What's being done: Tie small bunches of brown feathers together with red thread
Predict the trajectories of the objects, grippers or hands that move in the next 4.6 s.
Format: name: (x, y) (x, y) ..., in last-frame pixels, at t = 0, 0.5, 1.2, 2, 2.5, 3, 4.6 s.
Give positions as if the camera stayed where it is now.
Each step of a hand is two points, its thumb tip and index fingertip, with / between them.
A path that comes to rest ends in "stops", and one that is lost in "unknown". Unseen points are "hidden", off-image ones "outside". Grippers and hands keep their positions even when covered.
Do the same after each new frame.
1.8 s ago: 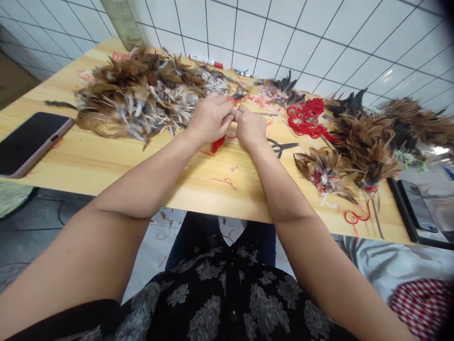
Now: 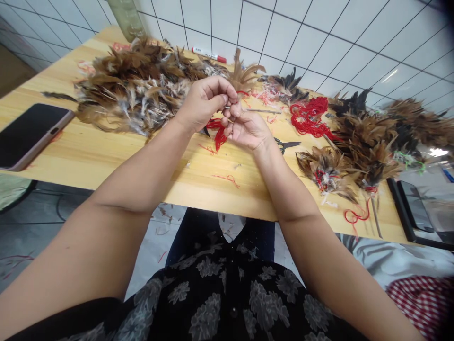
brown feather bunch tied with red thread: (242, 78) (239, 81) (239, 87) (241, 90) (240, 91) (242, 93) (236, 97)
left hand: (239, 93)/(230, 98) (237, 101)/(229, 101) (231, 106)/(227, 104) (236, 107)/(230, 103) (233, 112)/(232, 103) (233, 110)/(227, 108) (243, 112)/(228, 107)

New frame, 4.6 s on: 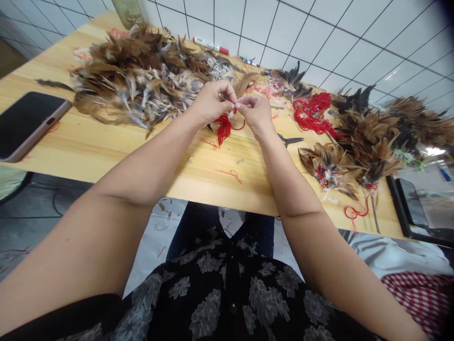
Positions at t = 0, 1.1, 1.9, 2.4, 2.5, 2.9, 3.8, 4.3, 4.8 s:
brown feather bunch tied with red thread: (240, 90) (229, 100) (235, 98) (257, 91) (258, 92) (274, 88) (253, 84) (269, 107) (272, 107)
left hand: (246, 106)/(231, 101) (234, 101)/(224, 95) (242, 100)/(229, 97) (256, 118)/(241, 112) (257, 120)/(242, 115) (260, 98)/(236, 98) (251, 113)/(239, 111) (247, 125)/(246, 125) (250, 123)/(245, 123)

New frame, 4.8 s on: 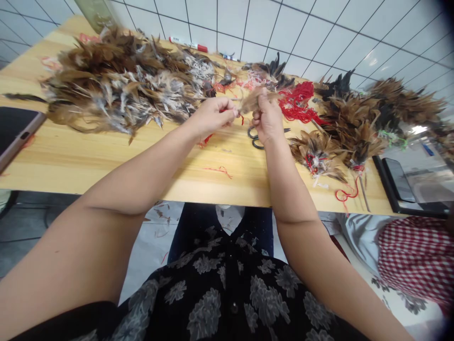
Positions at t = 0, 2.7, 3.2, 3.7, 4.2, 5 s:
brown feather bunch tied with red thread: (254, 99) (312, 146) (303, 139) hidden hidden hidden
right hand: (237, 84)/(254, 104) (321, 159)/(324, 155) (301, 150)/(306, 145) (329, 145)/(334, 141) (277, 131)/(285, 108) (231, 154)/(223, 155)

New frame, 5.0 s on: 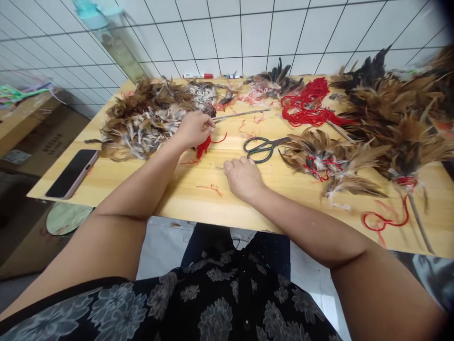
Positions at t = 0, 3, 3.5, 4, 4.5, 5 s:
left hand: (208, 128)/(212, 130) (212, 138)/(221, 151) unknown

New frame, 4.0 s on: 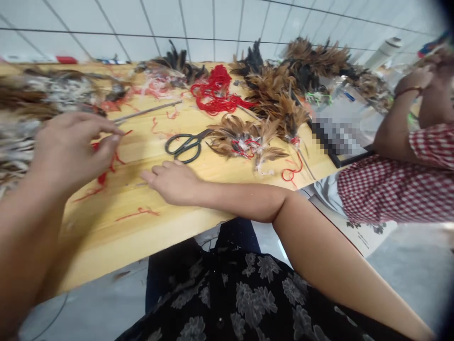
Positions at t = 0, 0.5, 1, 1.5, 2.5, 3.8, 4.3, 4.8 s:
small dark brown feather tuft: hidden hidden hidden hidden hidden (148, 132) (136, 148) (131, 150)
left hand: (111, 135)/(123, 126) (139, 83)/(144, 89) (147, 79)/(145, 84) unknown
right hand: (158, 176)/(144, 179) (156, 181)/(147, 181) (157, 182)/(146, 183) (158, 180)/(150, 181) (156, 179)/(156, 179) (128, 147)/(161, 158) (138, 166)/(158, 167) (115, 174)/(147, 171)

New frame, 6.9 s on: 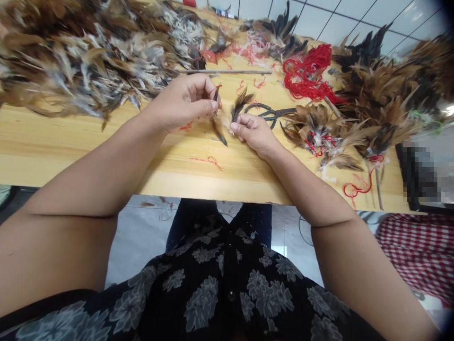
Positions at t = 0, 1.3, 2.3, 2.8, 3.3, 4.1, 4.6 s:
small dark brown feather tuft: (240, 105) (239, 106) (224, 99) (236, 102) (241, 96) (247, 96) (242, 98)
thin dark-tipped brown feather: (216, 99) (221, 100) (216, 97) (222, 102) (217, 88) (228, 93) (231, 96)
left hand: (221, 113)/(210, 104) (241, 112)/(223, 111) (243, 108)/(219, 108) (245, 104)/(219, 111) (233, 87)/(220, 99) (245, 90)/(226, 99) (242, 99)/(225, 104)
right hand: (216, 119)/(235, 132) (214, 116)/(232, 132) (212, 116)/(227, 125) (214, 113)/(230, 129) (217, 109)/(233, 125) (229, 102)/(236, 121) (222, 106)/(232, 125)

